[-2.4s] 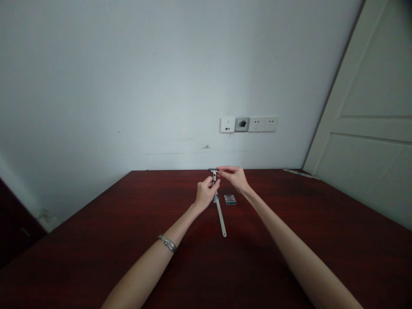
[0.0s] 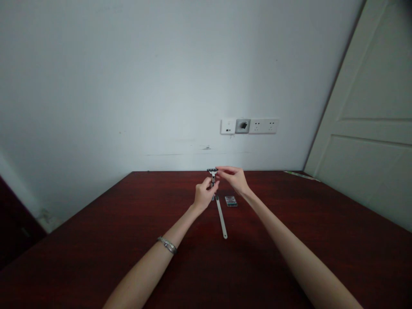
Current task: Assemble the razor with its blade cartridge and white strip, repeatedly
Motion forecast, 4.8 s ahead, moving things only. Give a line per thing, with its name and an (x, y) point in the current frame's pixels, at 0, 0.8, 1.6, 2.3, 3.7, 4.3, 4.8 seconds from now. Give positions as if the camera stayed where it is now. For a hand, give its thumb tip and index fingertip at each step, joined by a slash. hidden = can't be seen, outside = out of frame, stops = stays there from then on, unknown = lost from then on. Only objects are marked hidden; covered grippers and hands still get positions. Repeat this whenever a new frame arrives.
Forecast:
black and silver razor: (213, 181) (213, 182) (213, 182) (212, 182) (209, 182) (209, 203) (208, 206)
left hand: (218, 183)/(215, 186) (218, 183)/(215, 187) (218, 183)/(215, 189) (217, 182)/(215, 188) (212, 173)/(219, 178) (194, 177)/(193, 182) (193, 178)/(193, 182)
right hand: (218, 173)/(216, 169) (218, 173)/(216, 169) (219, 175)/(217, 171) (218, 176)/(216, 170) (209, 188)/(214, 197) (207, 210)/(210, 212) (205, 213)/(208, 211)

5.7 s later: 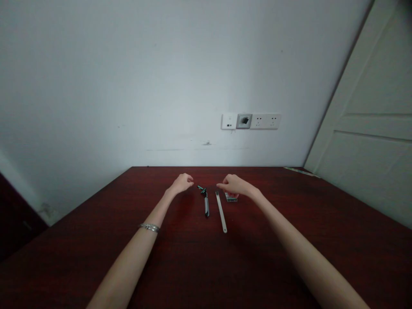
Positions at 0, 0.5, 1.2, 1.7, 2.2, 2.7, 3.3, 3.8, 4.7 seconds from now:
green razor blade cartridge: (200, 187) (200, 186) (201, 182) (219, 173) (220, 174) (218, 182) (217, 184) (215, 170) (229, 185)
left hand: (192, 184)/(194, 182) (199, 187)/(201, 185) (199, 182)/(200, 184) (215, 174)/(217, 174) (218, 177)/(219, 176) (215, 177)/(215, 178) (216, 183)/(216, 184) (215, 170)/(213, 170) (204, 165)/(203, 167)
right hand: (216, 186)/(226, 194) (227, 185)/(233, 191) (229, 181)/(230, 185) (223, 172)/(221, 169) (224, 171)/(222, 172) (221, 177)/(219, 178) (218, 179)/(217, 180) (217, 175)/(220, 173) (234, 186)/(233, 188)

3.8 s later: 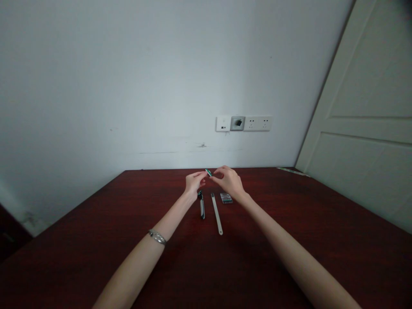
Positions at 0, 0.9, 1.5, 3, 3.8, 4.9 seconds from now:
green razor blade cartridge: (209, 173) (223, 187) (227, 196) stops
left hand: (209, 172)/(208, 173) (198, 168)/(197, 170) (194, 170)/(195, 173) stops
right hand: (211, 177)/(214, 175) (228, 188)/(228, 190) (233, 197)/(232, 197) (231, 192)/(230, 194) (227, 196)/(226, 198) (228, 194)/(227, 196)

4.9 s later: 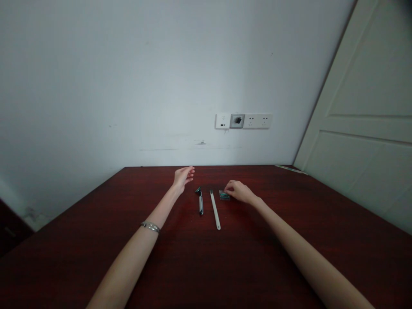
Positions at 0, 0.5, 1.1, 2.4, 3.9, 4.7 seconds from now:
black and silver razor: (200, 201) (200, 201) (201, 200) (201, 202) (207, 178) (213, 173)
left hand: (193, 167)/(194, 169) (197, 170)/(195, 173) (200, 195)/(198, 197) (204, 198)/(196, 201) (209, 174)/(205, 177) (216, 168)/(211, 172)
right hand: (226, 191)/(225, 193) (229, 186)/(228, 187) (226, 192)/(225, 194) (222, 189)/(224, 193) (208, 187)/(217, 194) (211, 183)/(217, 192)

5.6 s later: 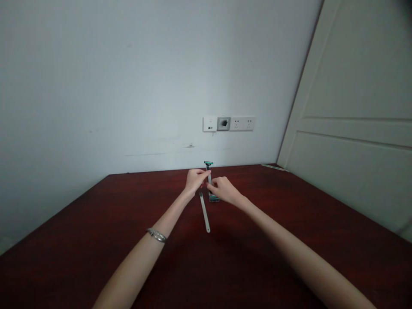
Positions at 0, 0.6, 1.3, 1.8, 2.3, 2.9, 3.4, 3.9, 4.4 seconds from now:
black and silver razor: (209, 177) (266, 187) (267, 193) stops
long white strip with a dark tip: (205, 212) (205, 212) (205, 212) (205, 212) (205, 213) (206, 209) (221, 194) (252, 188) (282, 197)
left hand: (210, 171)/(209, 177) (218, 182)/(218, 187) (212, 187)/(210, 193) (204, 201)/(199, 205) (206, 208)/(202, 205) (207, 202)/(204, 201) (222, 193)/(219, 196) (234, 183)/(229, 188) (220, 197)/(217, 188)
right hand: (207, 184)/(213, 193) (265, 190)/(270, 198) (267, 197)/(273, 202) (266, 197)/(274, 203) (254, 199)/(261, 206) (236, 207)/(243, 214) (224, 211)/(230, 214) (258, 201)/(263, 208) (289, 207)/(295, 214)

